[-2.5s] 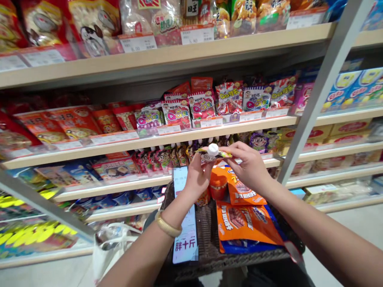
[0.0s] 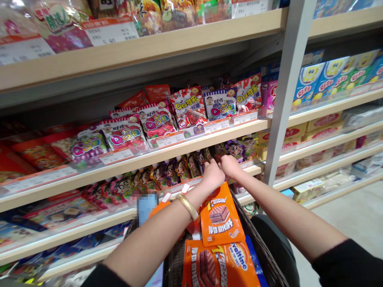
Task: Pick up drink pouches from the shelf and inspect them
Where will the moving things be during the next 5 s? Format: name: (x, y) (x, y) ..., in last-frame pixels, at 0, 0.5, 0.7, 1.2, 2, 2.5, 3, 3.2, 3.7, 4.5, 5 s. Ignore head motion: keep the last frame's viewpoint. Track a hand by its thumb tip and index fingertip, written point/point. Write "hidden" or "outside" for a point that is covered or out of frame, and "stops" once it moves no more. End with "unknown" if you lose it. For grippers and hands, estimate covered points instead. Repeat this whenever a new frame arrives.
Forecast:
green cartoon-face drink pouch: hidden hidden (220, 158) (216, 172) (167, 191) (168, 190) (170, 190) (171, 190) (169, 190) (157, 196) (152, 197)
right hand: (219, 163)/(217, 161) (219, 165)/(216, 163) (218, 166)/(219, 163) (212, 175)/(215, 167) (167, 216)/(169, 199) (169, 218)/(170, 202) (169, 218)/(171, 202) (168, 216)/(173, 200) (168, 216)/(176, 200) (167, 234)/(157, 217) (167, 236)/(157, 225)

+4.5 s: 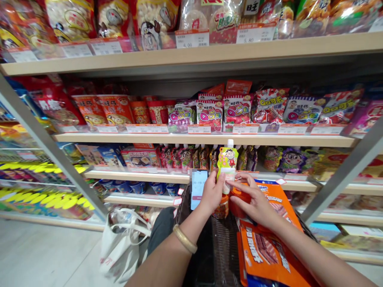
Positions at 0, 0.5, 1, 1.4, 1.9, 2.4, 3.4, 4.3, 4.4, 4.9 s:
green cartoon-face drink pouch: (227, 166) (225, 165) (225, 165) (226, 166) (227, 166) (228, 166) (237, 177) (238, 181) (238, 181) (240, 176)
left hand: (225, 172)/(227, 171) (219, 169)/(227, 174) (218, 170)/(226, 176) (218, 171)/(226, 176) (220, 171)/(227, 178) (220, 171)/(228, 170) (237, 189)/(230, 176) (241, 189)/(233, 176) (241, 189)/(233, 176) (240, 179)/(240, 170)
right hand: (232, 197)/(226, 181) (233, 198)/(225, 187) (234, 198)/(226, 187) (234, 198)/(227, 183) (235, 196)/(228, 182) (236, 193)/(231, 179) (241, 189)/(239, 176) (246, 192)/(253, 181) (246, 193)/(254, 180) (252, 179)/(239, 171)

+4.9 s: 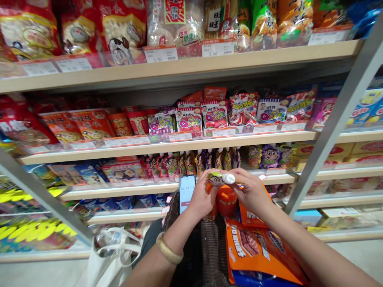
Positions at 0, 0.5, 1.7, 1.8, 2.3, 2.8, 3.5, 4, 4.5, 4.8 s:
green cartoon-face drink pouch: (220, 179) (251, 154) (259, 157) stops
purple cartoon-face drink pouch: hidden hidden hidden hidden (242, 163) (244, 154) (219, 166) (218, 170) stops
left hand: (221, 183)/(221, 173) (247, 159)/(246, 154) (243, 168)/(240, 159) (244, 168)/(241, 159) (239, 167)/(244, 163) (236, 162)/(244, 151) (217, 178)/(215, 168) (216, 182)/(218, 179) (221, 193)/(218, 178) (221, 194)/(219, 178)
right hand: (231, 181)/(219, 175) (263, 156)/(254, 153) (252, 161)/(250, 163) (248, 161)/(244, 159) (244, 165)/(243, 162) (247, 161)/(251, 154) (216, 181)/(218, 169) (218, 187)/(219, 181) stops

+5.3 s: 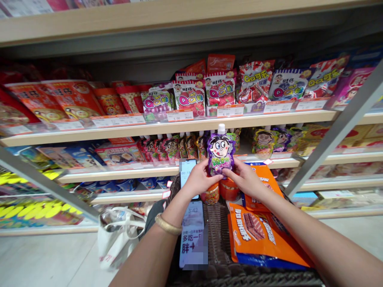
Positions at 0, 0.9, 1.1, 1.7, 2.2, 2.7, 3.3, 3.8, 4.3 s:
left hand: (224, 177)/(221, 162) (224, 172)/(209, 159) (221, 171)/(213, 162) (222, 168)/(219, 157) (213, 161)/(218, 160) (207, 159)/(213, 157) (208, 159)/(213, 157) (208, 159)/(214, 157) (211, 162)/(214, 156)
right hand: (223, 170)/(221, 163) (222, 169)/(225, 161) (224, 168)/(230, 159) (223, 173)/(221, 162) (222, 178)/(215, 170) (222, 181)/(212, 173) (223, 179)/(214, 165) (223, 178)/(215, 164) (223, 175)/(219, 159)

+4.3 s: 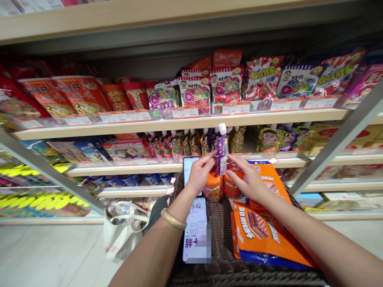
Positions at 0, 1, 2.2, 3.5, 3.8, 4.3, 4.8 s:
purple cartoon-face drink pouch: (221, 151) (224, 169) (222, 166) (258, 138) (256, 135) hidden hidden
left hand: (215, 159)/(218, 153) (221, 167)/(220, 163) (220, 168)/(220, 161) (252, 150)/(253, 150) (253, 153)/(254, 152) unknown
right hand: (227, 172)/(223, 156) (235, 173)/(240, 155) (232, 170)/(223, 159) (262, 143)/(263, 148) (257, 147)/(253, 147) (251, 144)/(248, 143) (249, 146)/(245, 142)

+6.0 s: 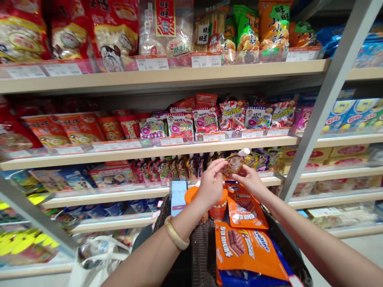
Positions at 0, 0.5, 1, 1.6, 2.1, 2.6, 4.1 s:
green cartoon-face drink pouch: (235, 164) (211, 170) (210, 172) (211, 172) (211, 172) (211, 172) (203, 173)
left hand: (219, 174)/(230, 164) (210, 183)/(210, 177) (210, 189)/(210, 181) stops
right hand: (230, 174)/(231, 169) (209, 179)/(209, 180) (210, 190)/(209, 183) (210, 191)/(210, 185) (210, 191)/(210, 184) (211, 192)/(210, 185) (209, 195)/(208, 187)

